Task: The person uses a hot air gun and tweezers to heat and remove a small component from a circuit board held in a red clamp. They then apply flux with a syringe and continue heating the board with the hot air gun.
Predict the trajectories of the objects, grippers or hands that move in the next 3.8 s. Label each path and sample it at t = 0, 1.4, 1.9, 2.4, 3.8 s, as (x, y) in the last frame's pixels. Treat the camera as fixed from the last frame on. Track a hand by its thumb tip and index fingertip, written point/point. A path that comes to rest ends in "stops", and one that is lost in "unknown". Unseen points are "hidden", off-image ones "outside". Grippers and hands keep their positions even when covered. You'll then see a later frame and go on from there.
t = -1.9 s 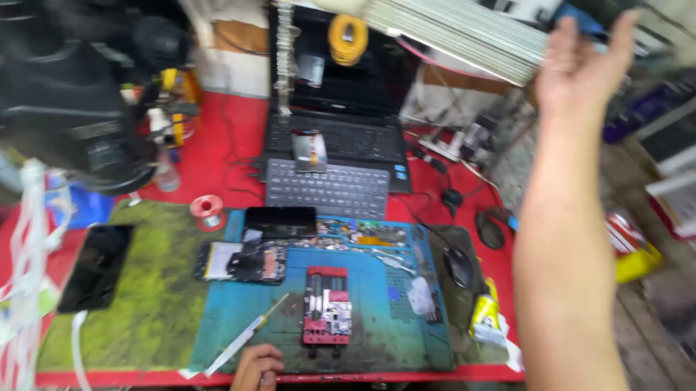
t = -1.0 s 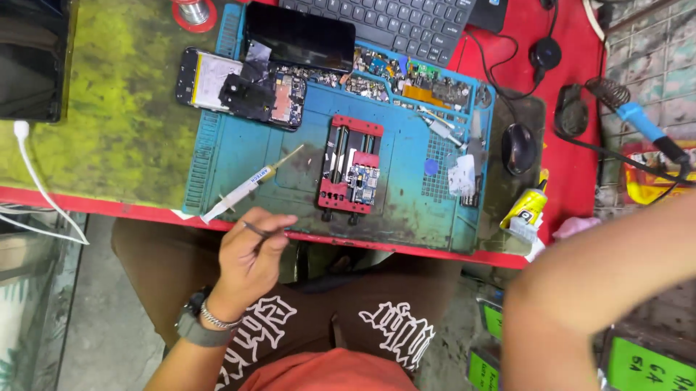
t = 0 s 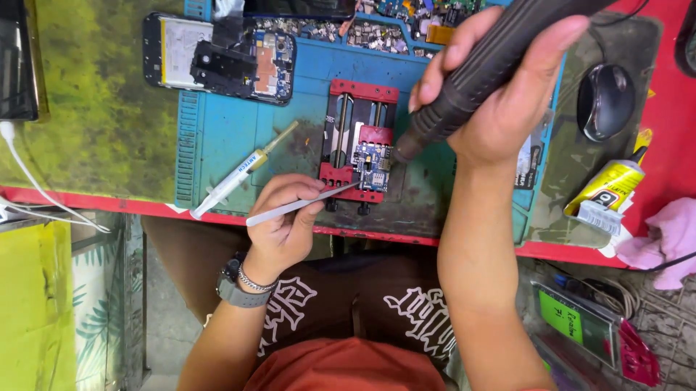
black hot air gun: (489, 60) (434, 98) (437, 100) (439, 103) (447, 101)
metal tweezers: (301, 203) (309, 236) (327, 236) (316, 232) (275, 192)
left hand: (316, 203)/(315, 193) (313, 237)/(294, 233) (322, 242)/(307, 239) (312, 239)/(309, 231) (281, 196)/(269, 189)
right hand: (569, 32)/(454, 61) (470, 101)/(412, 77) (456, 136)/(383, 79) (443, 158)/(380, 89) (457, 140)/(409, 82)

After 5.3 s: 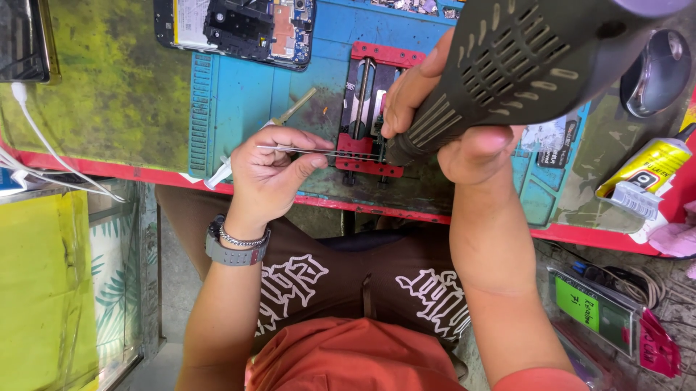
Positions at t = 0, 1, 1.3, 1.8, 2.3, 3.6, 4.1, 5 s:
black hot air gun: (506, 67) (508, 60) (505, 57) (503, 59) (507, 55) (496, 57) (495, 56) (505, 59)
right hand: (495, 147)/(425, 68) (493, 136)/(428, 57) (493, 132)/(430, 55) (487, 138)/(427, 58) (494, 132)/(431, 55) (484, 134)/(431, 58) (486, 127)/(442, 54) (498, 128)/(438, 47)

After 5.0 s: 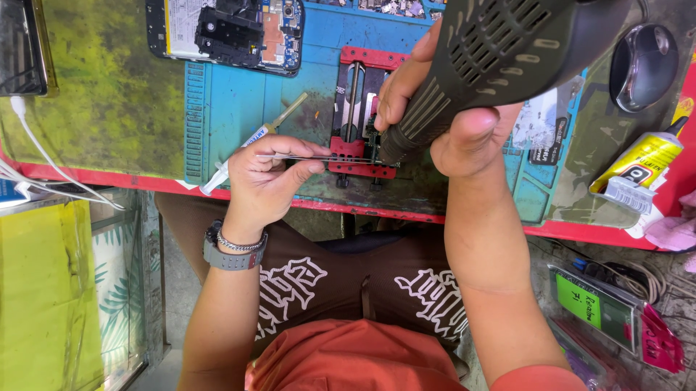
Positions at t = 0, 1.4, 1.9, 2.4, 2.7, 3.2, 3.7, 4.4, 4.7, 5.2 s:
black hot air gun: (484, 59) (471, 62) (470, 62) (480, 72) (464, 70) (478, 72) (473, 68) (465, 72) stops
right hand: (477, 127)/(421, 49) (458, 131)/(405, 62) (460, 129)/(406, 61) (465, 146)/(406, 67) (455, 141)/(386, 107) (460, 145)/(404, 67) (459, 139)/(405, 64) (451, 144)/(400, 73) (455, 144)/(393, 86) (451, 139)/(406, 66)

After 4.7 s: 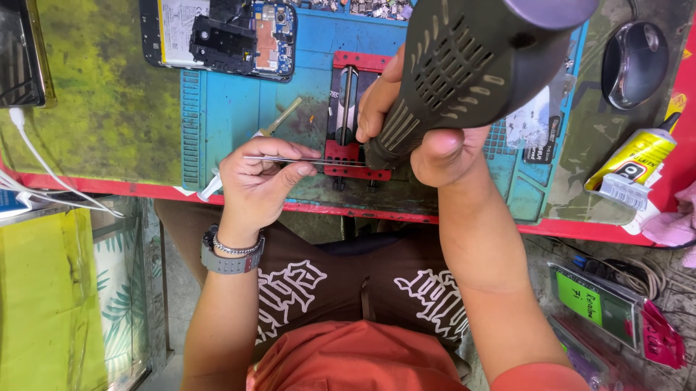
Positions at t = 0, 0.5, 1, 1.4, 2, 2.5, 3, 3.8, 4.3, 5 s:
black hot air gun: (455, 74) (452, 72) (442, 65) (459, 65) (457, 65) (445, 72) (448, 63) (445, 63) (452, 61) (447, 61)
right hand: (441, 146)/(381, 89) (438, 141)/(394, 69) (430, 131)/(389, 65) (445, 134)/(399, 65) (445, 134)/(398, 65) (431, 134)/(388, 68) (434, 127)/(395, 60) (429, 124)/(410, 58) (440, 125)/(393, 62) (431, 124)/(392, 59)

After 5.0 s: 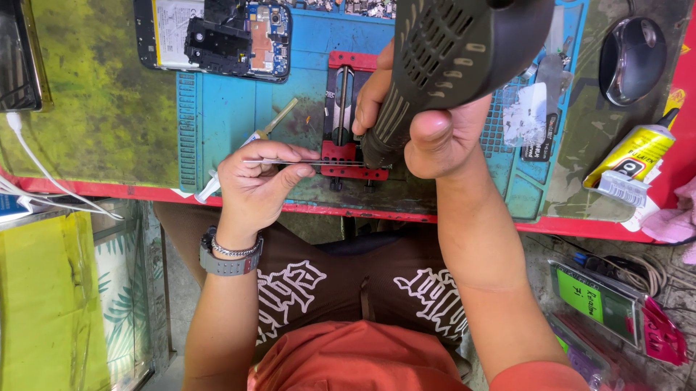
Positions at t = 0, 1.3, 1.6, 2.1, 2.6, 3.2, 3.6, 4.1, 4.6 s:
black hot air gun: (439, 61) (425, 79) (436, 71) (431, 63) (437, 65) (437, 74) (435, 74) (444, 73) (429, 76)
right hand: (424, 124)/(386, 59) (408, 147)/(382, 72) (418, 134)/(390, 66) (415, 125)/(396, 54) (422, 129)/(390, 62) (421, 141)/(396, 74) (420, 141)/(397, 68) (428, 137)/(395, 66) (412, 144)/(393, 70)

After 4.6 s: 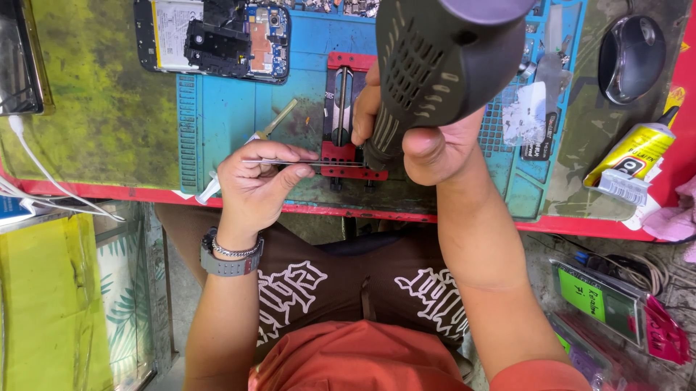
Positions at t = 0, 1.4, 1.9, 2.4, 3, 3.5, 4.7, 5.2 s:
black hot air gun: (426, 76) (449, 63) (452, 63) (451, 63) (450, 61) (447, 64) (438, 69) (437, 75)
right hand: (410, 144)/(390, 70) (432, 130)/(388, 61) (434, 128)/(390, 60) (432, 127)/(389, 58) (432, 127)/(391, 59) (430, 129)/(390, 61) (420, 132)/(404, 62) (420, 139)/(391, 68)

